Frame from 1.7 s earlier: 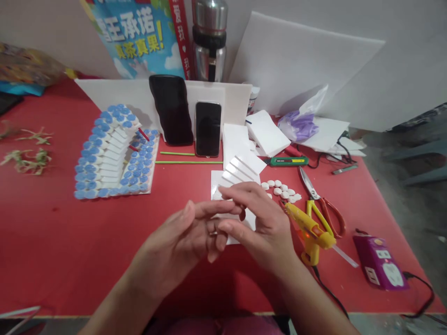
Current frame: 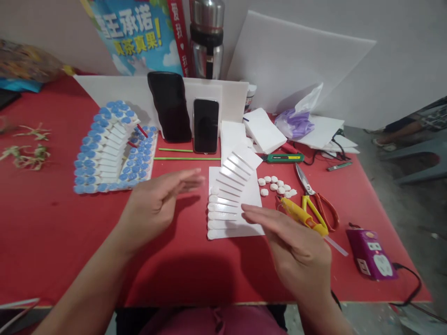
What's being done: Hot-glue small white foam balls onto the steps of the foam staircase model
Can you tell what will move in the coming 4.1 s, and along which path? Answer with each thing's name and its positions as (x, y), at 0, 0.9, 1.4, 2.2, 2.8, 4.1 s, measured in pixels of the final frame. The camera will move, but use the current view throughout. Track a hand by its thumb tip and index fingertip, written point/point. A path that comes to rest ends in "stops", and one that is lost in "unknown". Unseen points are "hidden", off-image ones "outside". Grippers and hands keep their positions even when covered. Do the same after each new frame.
yellow hot glue gun: (302, 216) (302, 216) (302, 216) (302, 216) (302, 216) (312, 225)
left hand: (190, 196)/(204, 175) (213, 188)/(213, 189) (213, 188)/(214, 192) (214, 196)/(214, 190) (221, 189)/(214, 183) (270, 221)/(260, 227)
right hand: (262, 224)/(244, 217) (219, 192)/(211, 188) (218, 193)/(212, 188) (224, 192)/(210, 189) (264, 248)/(263, 257) (318, 233)/(309, 225)

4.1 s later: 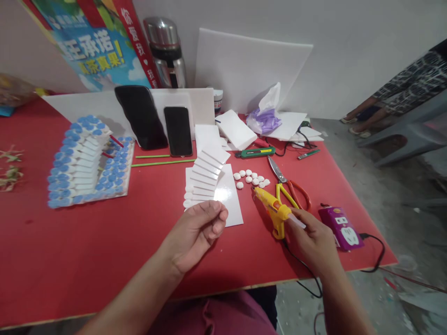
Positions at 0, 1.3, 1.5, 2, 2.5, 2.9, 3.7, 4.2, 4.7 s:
yellow hot glue gun: (277, 208) (308, 196) (316, 193) (296, 184) (277, 183) (227, 182) (223, 188) stops
small white foam ball: (240, 185) (240, 185) (240, 185) (223, 179) (197, 170) (182, 173) (188, 177) stops
left hand: (227, 207)/(224, 215) (252, 226)/(249, 233) (248, 206)/(249, 210) (239, 192)/(243, 189) (200, 176)/(204, 166) (184, 175)/(181, 169) (190, 180)/(188, 171) stops

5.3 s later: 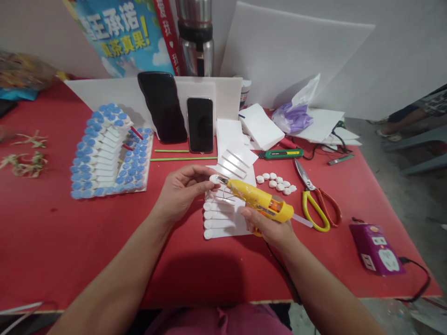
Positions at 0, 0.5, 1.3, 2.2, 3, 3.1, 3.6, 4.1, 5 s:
yellow hot glue gun: (262, 201) (261, 200) (285, 188) (284, 188) (304, 214) stops
left hand: (217, 183)/(212, 174) (216, 180)/(209, 172) (212, 178)/(214, 172) (213, 182)/(217, 179) (215, 183)/(218, 179) (215, 183)/(217, 179) (211, 182)/(215, 178) (212, 182)/(215, 178) (213, 188)/(206, 184)
right hand: (237, 208)/(238, 215) (240, 206)/(229, 199) (268, 188)/(266, 214) (266, 187)/(264, 212) (288, 217)/(292, 212) (288, 220)/(295, 210) (309, 226)/(313, 198) unknown

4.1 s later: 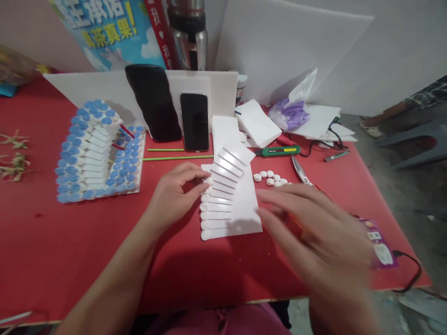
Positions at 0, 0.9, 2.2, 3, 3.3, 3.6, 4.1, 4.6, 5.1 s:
small white foam ball: (209, 181) (205, 184) (209, 182) (214, 184) (214, 185) (211, 190) stops
left hand: (209, 182)/(212, 178) (210, 189)/(203, 184) (214, 179)/(211, 181) (218, 182)/(211, 183) (218, 181)/(212, 183) (210, 173)/(211, 187) (210, 193)/(210, 190) (208, 192)/(209, 189) (216, 188)/(212, 189)

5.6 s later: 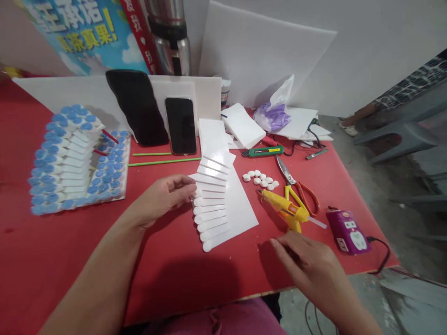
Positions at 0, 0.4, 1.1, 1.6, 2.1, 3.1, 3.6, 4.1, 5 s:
yellow hot glue gun: (287, 207) (287, 207) (288, 208) (301, 209) (243, 190) (244, 191) (243, 192) (244, 190) (258, 185)
small white foam ball: (247, 177) hidden hidden (172, 165) (185, 177) (185, 178) (187, 178) (191, 180) (184, 178)
left hand: (199, 185)/(194, 187) (249, 187)/(253, 192) (251, 186)/(259, 191) (183, 167)/(182, 155) (188, 181)/(186, 166) (191, 183)/(184, 174) (191, 184)/(184, 169) (194, 187)/(190, 174) (189, 180)/(183, 171)
right hand: (275, 243)/(277, 253) (295, 229)/(309, 231) (279, 214)/(283, 210) (287, 215)/(283, 217) (232, 201)/(231, 209) (234, 199)/(231, 214) (232, 199)/(230, 216) (237, 197)/(230, 207) (247, 191)/(237, 200)

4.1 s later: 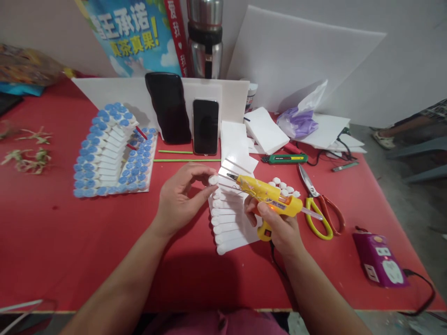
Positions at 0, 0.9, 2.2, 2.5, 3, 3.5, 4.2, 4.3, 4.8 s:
yellow hot glue gun: (270, 197) (284, 194) (273, 199) (263, 205) stops
small white foam ball: (214, 180) (209, 177) (204, 171) (210, 178) stops
left hand: (217, 187)/(214, 174) (214, 180)/(207, 170) (206, 174)/(206, 164) (212, 180)/(210, 171) (214, 183)/(213, 174) stops
right hand: (260, 203)/(250, 212) (271, 197)/(259, 206) (261, 206)/(247, 209) (250, 215)/(242, 225) (248, 217)/(245, 237) (250, 214)/(249, 236) stops

